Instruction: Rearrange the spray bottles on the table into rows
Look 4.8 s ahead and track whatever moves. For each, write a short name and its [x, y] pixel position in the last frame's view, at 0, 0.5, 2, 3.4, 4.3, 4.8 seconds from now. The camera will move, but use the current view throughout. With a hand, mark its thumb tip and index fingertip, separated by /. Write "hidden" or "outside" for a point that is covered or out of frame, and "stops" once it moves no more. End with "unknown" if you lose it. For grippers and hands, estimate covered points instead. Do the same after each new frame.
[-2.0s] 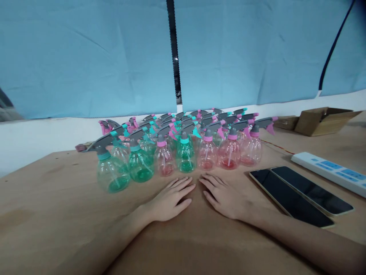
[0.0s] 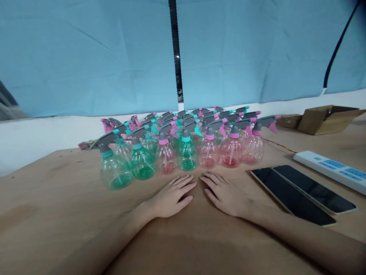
pink spray bottle: hidden hidden [166, 85] [190, 174] stops
left hand: [193, 199]/[198, 184] [190, 195]/[196, 192] [161, 50]/[163, 43] [188, 165]/[188, 138] [189, 155]/[204, 149] [191, 158]/[206, 151]

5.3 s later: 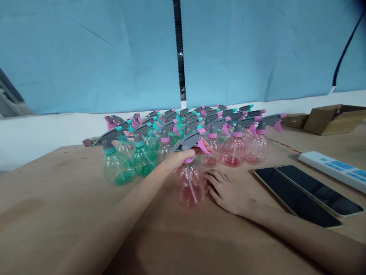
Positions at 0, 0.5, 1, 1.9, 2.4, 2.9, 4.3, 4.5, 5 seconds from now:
pink spray bottle: [191, 172] [191, 172] [191, 173] [190, 169] [192, 174] [194, 179] [165, 154] [166, 152] [167, 150]
left hand: [196, 156]/[207, 158] [199, 158]/[210, 156] [199, 158]/[203, 159] [194, 153]/[206, 145] unknown

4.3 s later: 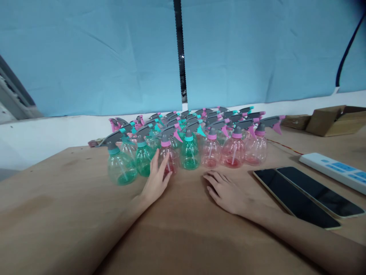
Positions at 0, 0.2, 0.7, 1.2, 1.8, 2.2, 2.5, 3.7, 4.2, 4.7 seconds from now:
green spray bottle: hidden hidden hidden hidden hidden hidden hidden [190, 115] [184, 76] [192, 167]
left hand: [170, 171]/[170, 153] [173, 173]/[171, 154] [184, 187]/[189, 168] [193, 196]/[197, 181] [193, 196]/[197, 182] [193, 196]/[197, 182] [191, 194]/[196, 184] [187, 109]/[188, 106] [174, 48]/[178, 36] [194, 143]/[199, 135]

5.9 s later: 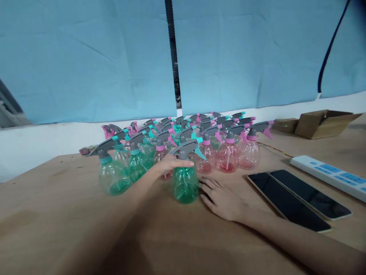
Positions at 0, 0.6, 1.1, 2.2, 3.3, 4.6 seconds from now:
green spray bottle: [185, 175] [185, 179] [184, 178] [184, 178] [184, 177] [186, 185]
left hand: [192, 165]/[195, 150] [188, 159]/[200, 148] [186, 160]/[192, 154] [185, 159]/[193, 153] [185, 158]/[193, 148] [197, 176]/[198, 165]

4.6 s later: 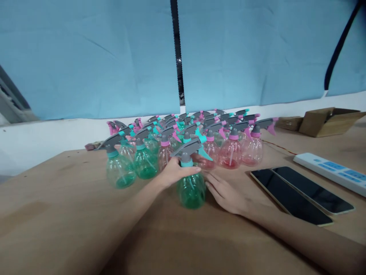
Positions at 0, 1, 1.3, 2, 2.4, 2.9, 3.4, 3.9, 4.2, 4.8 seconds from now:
green spray bottle: [190, 178] [188, 153] stops
pink spray bottle: hidden hidden hidden hidden hidden hidden [207, 120] [207, 119] [213, 76] [189, 172]
left hand: [202, 170]/[202, 160] [188, 181]/[186, 161] [189, 185]/[187, 167] [194, 197]/[194, 181] unknown
right hand: [207, 185]/[197, 174] [198, 176]/[187, 161] [197, 180]/[190, 166] [203, 193]/[195, 182] [202, 194]/[194, 182] [203, 194]/[194, 183] [214, 114]/[213, 111] [211, 108]/[216, 112] [239, 44]/[239, 42] [201, 143]/[196, 142]

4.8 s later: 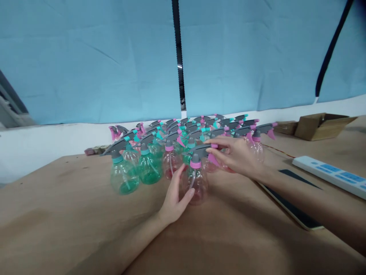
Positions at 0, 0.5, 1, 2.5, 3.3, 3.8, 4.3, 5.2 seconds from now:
left hand: [191, 187]/[185, 166] [188, 184]/[183, 165] [209, 172]/[210, 163] [200, 159]/[209, 147] [196, 158]/[205, 148] [198, 157]/[207, 147] [199, 157]/[208, 145] [196, 157]/[203, 151]
right hand: [208, 148]/[203, 146] [213, 192]/[211, 163] [212, 199]/[207, 182] stops

